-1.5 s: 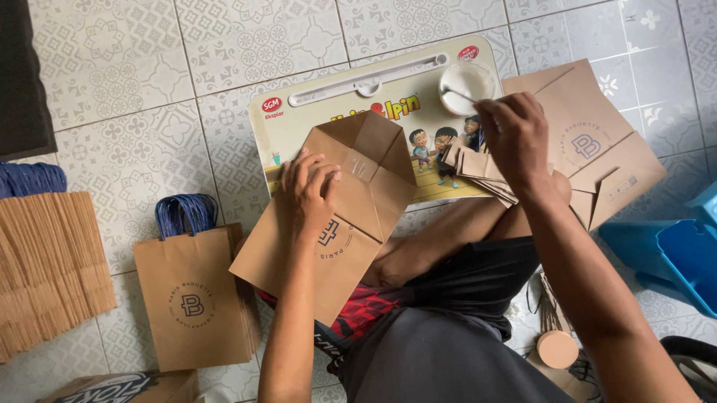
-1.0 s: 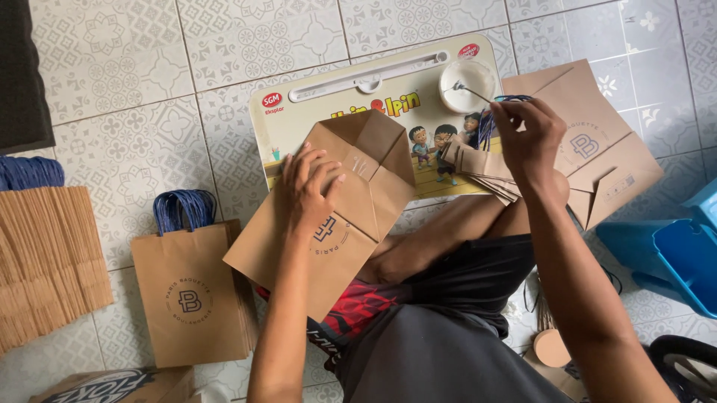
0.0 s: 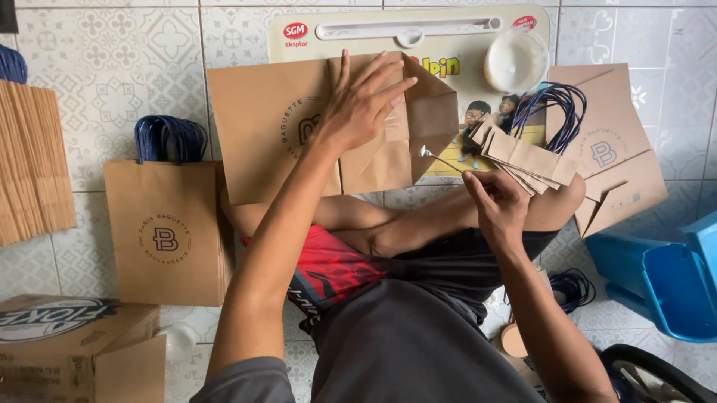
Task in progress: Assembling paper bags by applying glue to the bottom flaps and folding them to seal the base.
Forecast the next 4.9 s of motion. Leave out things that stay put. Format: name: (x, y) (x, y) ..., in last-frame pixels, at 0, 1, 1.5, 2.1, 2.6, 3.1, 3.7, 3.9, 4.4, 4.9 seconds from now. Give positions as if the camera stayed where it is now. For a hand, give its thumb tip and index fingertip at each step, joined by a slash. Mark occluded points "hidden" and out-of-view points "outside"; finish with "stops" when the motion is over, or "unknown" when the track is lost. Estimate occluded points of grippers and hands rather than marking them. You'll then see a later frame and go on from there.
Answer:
brown paper bag with logo: (332, 128) (333, 114) (332, 113) (333, 113) (337, 115) (332, 103) (331, 100) (327, 99) (304, 96) (359, 76)
thin glue applicator stick: (447, 165) (442, 176) (450, 169) (455, 167) (466, 159) (461, 166) (437, 121) (435, 122) (423, 142) (419, 168)
left hand: (395, 100)/(413, 80) (375, 131)/(370, 96) (375, 130)/(372, 95) (375, 130)/(372, 94) (376, 133)/(374, 97) (349, 121)/(367, 101) (349, 146)/(326, 105) (337, 139)/(313, 105) (255, 127)/(224, 108) (388, 144)/(388, 73)
right hand: (468, 178)/(469, 177) (456, 198)/(448, 186) (464, 191)/(459, 180) (469, 191)/(465, 177) (478, 178)/(476, 174) (476, 183)/(474, 177) (450, 132)/(444, 127) (449, 134)/(443, 128) (439, 155)/(434, 148) (430, 183)/(425, 179)

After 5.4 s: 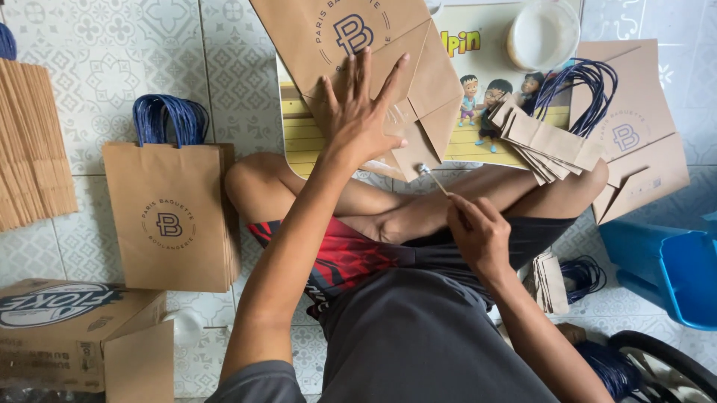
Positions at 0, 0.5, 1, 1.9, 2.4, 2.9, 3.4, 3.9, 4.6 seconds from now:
brown paper bag with logo: (364, 65) (365, 63) (362, 58) (362, 58) (359, 59) (360, 58) (387, 71) stops
thin glue applicator stick: (440, 186) (451, 179) (445, 183) (456, 177) (452, 180) (437, 194) (443, 175) (431, 178) (442, 170)
left hand: (401, 146)/(401, 58) (401, 144)/(399, 56) (402, 143)/(399, 54) (403, 142)/(405, 58) (401, 140)/(402, 59) (399, 142)/(400, 61) (396, 135)/(400, 98) (405, 200)/(404, 174) (404, 195)/(410, 169)
right hand: (454, 208)/(451, 195) (462, 200)/(463, 190) (452, 204)/(451, 188) (461, 195)/(461, 190) (456, 200)/(458, 193) (448, 210)/(445, 196) (461, 189)/(461, 185) (448, 195)/(446, 188) (459, 184)/(458, 180)

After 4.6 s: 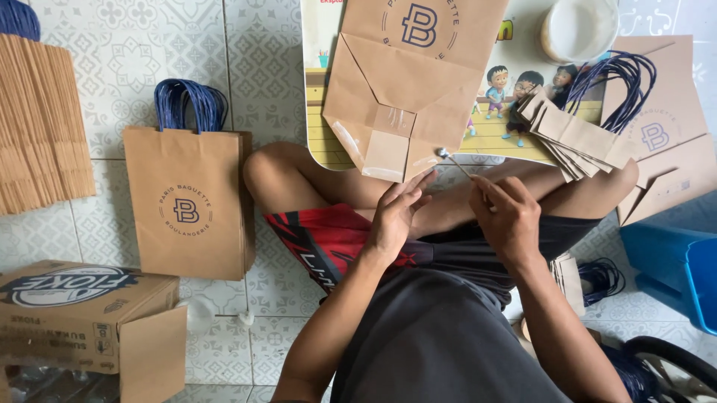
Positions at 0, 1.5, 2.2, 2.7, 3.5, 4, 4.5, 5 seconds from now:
brown paper bag with logo: (408, 65) (406, 66) (405, 66) (410, 65) (429, 62) (423, 57) (424, 50) (424, 57)
thin glue applicator stick: (460, 168) (433, 183) (437, 185) (594, 65) stops
left hand: (419, 192)/(427, 166) (427, 203)/(433, 169) (428, 210)/(435, 166) (345, 200)/(338, 196) (357, 167)/(377, 114) (372, 154)/(377, 106) (385, 162)/(388, 101) (383, 152)/(380, 101)
right hand: (477, 183)/(475, 179) (450, 192)/(449, 195) (457, 203)/(454, 193) (609, 93)/(612, 86) (471, 189)/(478, 136) (471, 152)/(483, 100) (439, 144)/(466, 89) (440, 147)/(471, 93)

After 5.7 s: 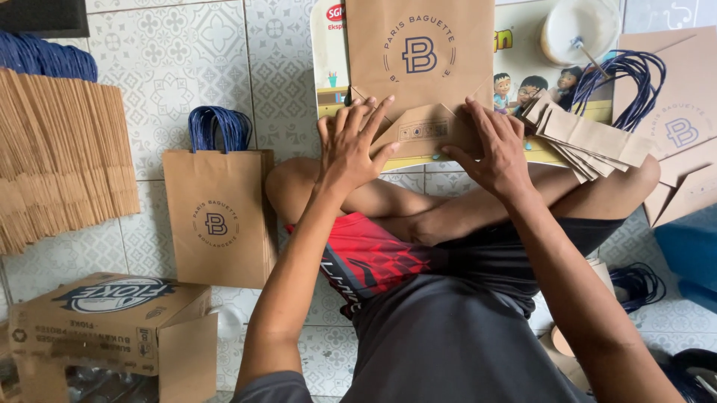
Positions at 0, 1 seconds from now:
left hand: (401, 144)/(393, 99) (405, 122)/(392, 99)
right hand: (440, 149)/(469, 95) (440, 147)/(438, 122)

